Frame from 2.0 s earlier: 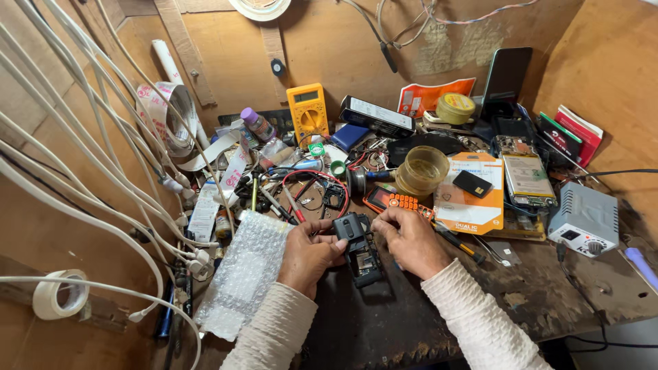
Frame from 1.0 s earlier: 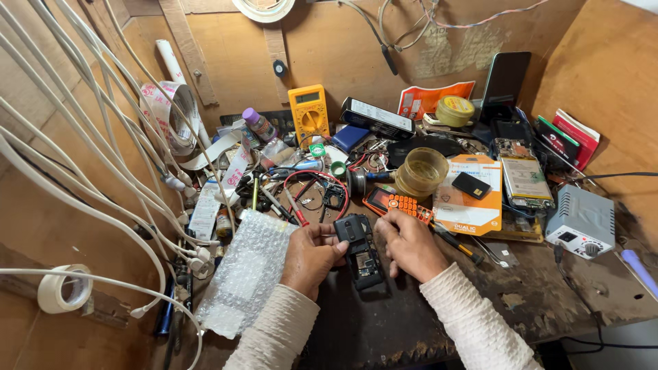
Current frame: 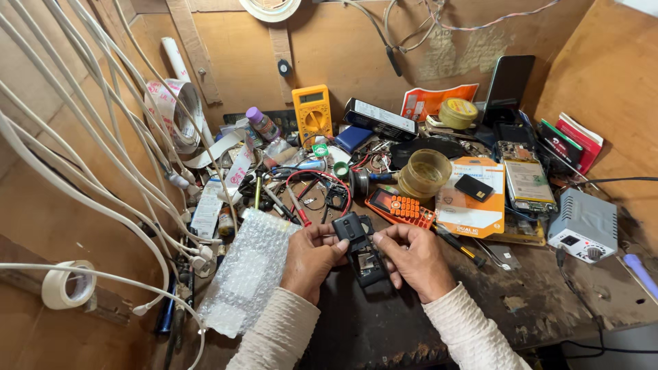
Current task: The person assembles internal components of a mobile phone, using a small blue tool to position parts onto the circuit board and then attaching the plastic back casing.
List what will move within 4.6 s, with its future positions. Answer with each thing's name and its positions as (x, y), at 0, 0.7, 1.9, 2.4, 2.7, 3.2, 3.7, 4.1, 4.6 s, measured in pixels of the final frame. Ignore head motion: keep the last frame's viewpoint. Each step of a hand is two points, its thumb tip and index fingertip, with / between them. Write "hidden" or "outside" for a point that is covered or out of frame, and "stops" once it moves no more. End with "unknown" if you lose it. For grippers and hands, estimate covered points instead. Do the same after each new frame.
black plastic phone back casing: (360, 250) (360, 250) (357, 248) (358, 250) (349, 251) (347, 259) (345, 260) (341, 258) (346, 265)
left hand: (345, 242)/(342, 231) (346, 244)/(344, 232) (341, 244)/(338, 231) (337, 238)/(339, 227) (322, 227)/(334, 221) (320, 233)/(333, 226) stops
right hand: (377, 237)/(377, 245) (374, 239)/(373, 244) (378, 232)/(372, 238) (364, 257)/(368, 254) (352, 268)/(360, 256) (342, 280)/(351, 265) (337, 280)/(344, 261) (336, 266)/(338, 258) (348, 257)/(352, 250)

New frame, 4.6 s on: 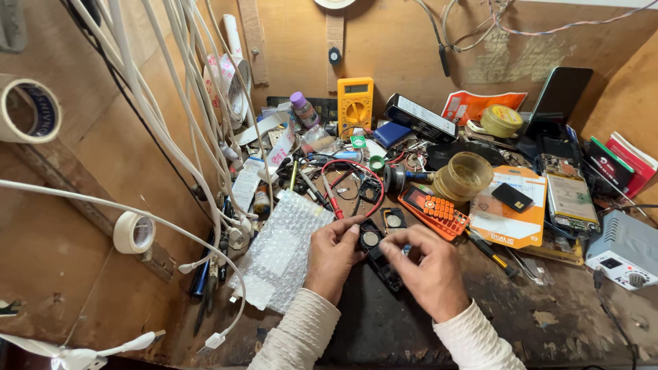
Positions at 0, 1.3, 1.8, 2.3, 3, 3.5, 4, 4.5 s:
left hand: (357, 225)/(366, 219) (373, 248)/(372, 236) (376, 248)/(370, 245) stops

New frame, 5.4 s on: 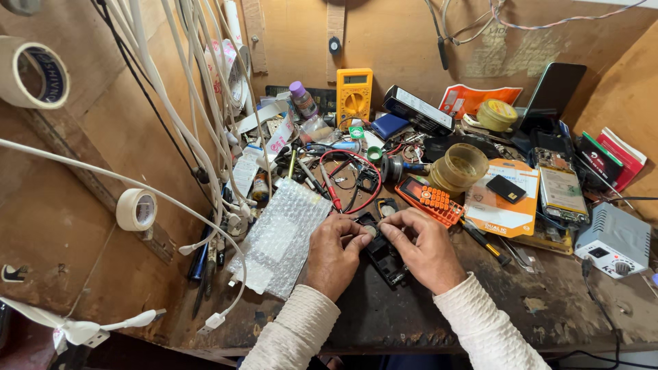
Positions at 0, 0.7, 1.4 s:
right hand: (385, 227)/(388, 225) (405, 225)/(405, 228) (404, 252)/(410, 249)

